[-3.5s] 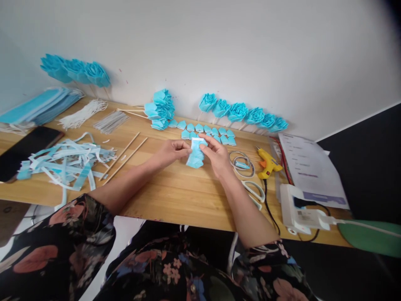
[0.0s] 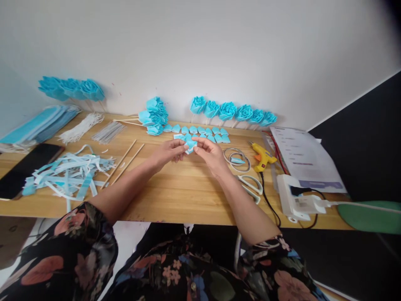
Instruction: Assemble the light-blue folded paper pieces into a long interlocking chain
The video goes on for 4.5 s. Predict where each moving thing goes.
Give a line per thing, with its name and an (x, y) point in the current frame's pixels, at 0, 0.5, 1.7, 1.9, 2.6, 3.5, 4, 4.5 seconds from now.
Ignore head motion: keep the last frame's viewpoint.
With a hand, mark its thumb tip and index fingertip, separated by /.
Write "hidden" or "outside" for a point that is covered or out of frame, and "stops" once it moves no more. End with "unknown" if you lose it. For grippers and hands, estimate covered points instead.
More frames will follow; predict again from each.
light-blue folded paper petal: (190, 146) (190, 150) (187, 146) (188, 145) (190, 144) (190, 144) (194, 139) (190, 141)
left hand: (191, 147)/(186, 151) (190, 152)/(184, 154) (186, 147)/(180, 151) (187, 146)/(180, 152) (189, 150)/(188, 149) (186, 149)/(187, 152) (157, 134)/(158, 136) (113, 147)/(112, 137)

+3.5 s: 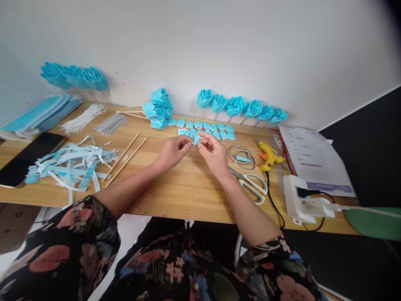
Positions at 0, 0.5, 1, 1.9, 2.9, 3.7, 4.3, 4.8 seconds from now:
light-blue folded paper petal: (195, 139) (200, 134) (195, 136) (195, 147) (196, 142) (194, 143) (194, 146) (192, 146)
left hand: (191, 145)/(191, 148) (161, 127)/(162, 129) (116, 139)/(115, 128) (195, 144)/(190, 147) (193, 144)/(192, 144) (190, 136)/(188, 141) (195, 145)/(190, 148) (193, 142)/(188, 145)
right hand: (197, 144)/(196, 134) (205, 138)/(203, 130) (201, 139)/(200, 133) (197, 143)/(196, 144) (197, 144)/(196, 145) (197, 144)/(198, 146) (195, 147)/(200, 152) (197, 144)/(196, 147)

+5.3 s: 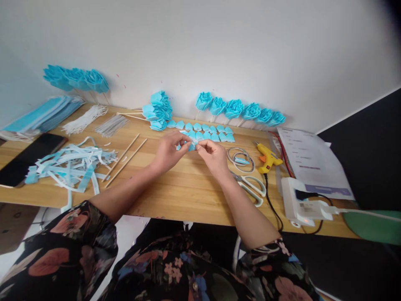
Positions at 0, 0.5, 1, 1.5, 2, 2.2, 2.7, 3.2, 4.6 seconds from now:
light-blue folded paper petal: (193, 145) (193, 145) (194, 142) (191, 144) (188, 148) (189, 149) (193, 147) (193, 146) (188, 152)
left hand: (189, 142)/(190, 146) (190, 144)/(192, 147) (172, 133)/(173, 137) (125, 141)/(124, 131) (189, 141)/(186, 145) (191, 143)/(187, 146) (188, 142)/(187, 145) (190, 142)/(190, 145) (187, 145)/(190, 147)

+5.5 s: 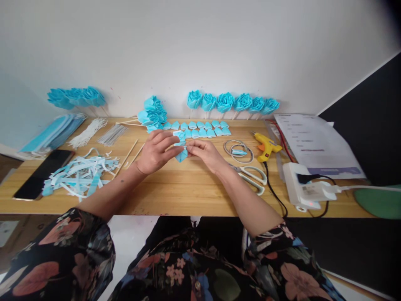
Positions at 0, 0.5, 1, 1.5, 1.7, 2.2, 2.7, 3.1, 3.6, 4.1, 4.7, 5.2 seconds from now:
light-blue folded paper petal: (182, 155) (182, 155) (183, 154) (183, 151) (183, 153) (184, 152) (185, 149) stops
left hand: (177, 149)/(183, 150) (177, 148)/(183, 149) (177, 150)/(183, 150) (173, 137)/(176, 136) (187, 144)/(184, 148) (181, 146)/(180, 149) (181, 143)/(180, 146) (181, 143)/(181, 146) (183, 144)/(183, 145) (182, 145)/(184, 145) (156, 139)/(158, 142) (103, 159)/(103, 150)
right hand: (185, 147)/(184, 149) (185, 147)/(184, 149) (186, 146)/(186, 150) (186, 145)/(187, 149) (186, 146)/(186, 149) (187, 146)/(188, 149) (188, 144)/(189, 147) (188, 143)/(188, 145) (188, 145)/(185, 146) (187, 146)/(184, 147) (190, 141)/(190, 144) (188, 143)/(188, 143)

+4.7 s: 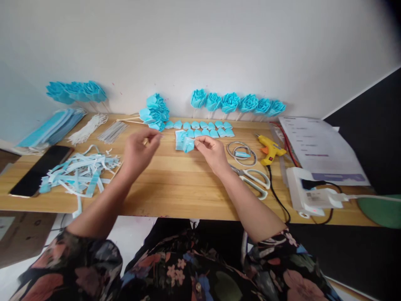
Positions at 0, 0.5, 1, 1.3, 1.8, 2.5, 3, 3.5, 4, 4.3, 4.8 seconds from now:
light-blue petal chain with white edge: (180, 140) (180, 140) (180, 140) (180, 140) (180, 140) (182, 140) (182, 143) (181, 147) (193, 153) (194, 151) (177, 134)
light-blue folded paper petal: (189, 145) (187, 147) (184, 155) (183, 147) (200, 132) (201, 131) (202, 131) (200, 132) (195, 138) stops
left hand: (159, 138)/(161, 142) (103, 158)/(103, 148) (186, 146)/(184, 151) (184, 139)/(181, 146) (171, 137)/(171, 144) (174, 132)/(175, 134) (176, 134)/(176, 135) (175, 132)/(176, 135) (187, 135)/(189, 138) (195, 153)/(195, 155) (184, 139)/(184, 145)
right hand: (194, 142)/(193, 144) (192, 144)/(191, 143) (187, 150)/(187, 141) (189, 145)/(189, 144) (204, 132)/(204, 133) (205, 131)/(205, 133) (206, 132)/(206, 134) (204, 132)/(204, 134) (198, 137)/(199, 139) (202, 135)/(203, 137) (200, 136)/(199, 138)

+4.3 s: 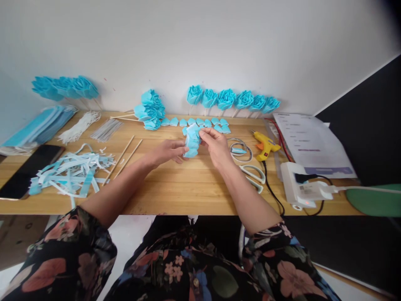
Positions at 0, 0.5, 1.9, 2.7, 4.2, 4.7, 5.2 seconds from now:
light-blue petal chain with white edge: (191, 146) (172, 129) (170, 133) stops
light-blue folded paper petal: (194, 133) (191, 134) (184, 146) stops
left hand: (191, 150)/(192, 152) (180, 136)/(181, 142) (181, 138)/(181, 147) (182, 142)/(183, 143) (179, 136)/(182, 142) (181, 138)/(182, 147) (183, 142)/(184, 147)
right hand: (198, 131)/(199, 133) (196, 132)/(195, 135) (188, 145)/(188, 142) stops

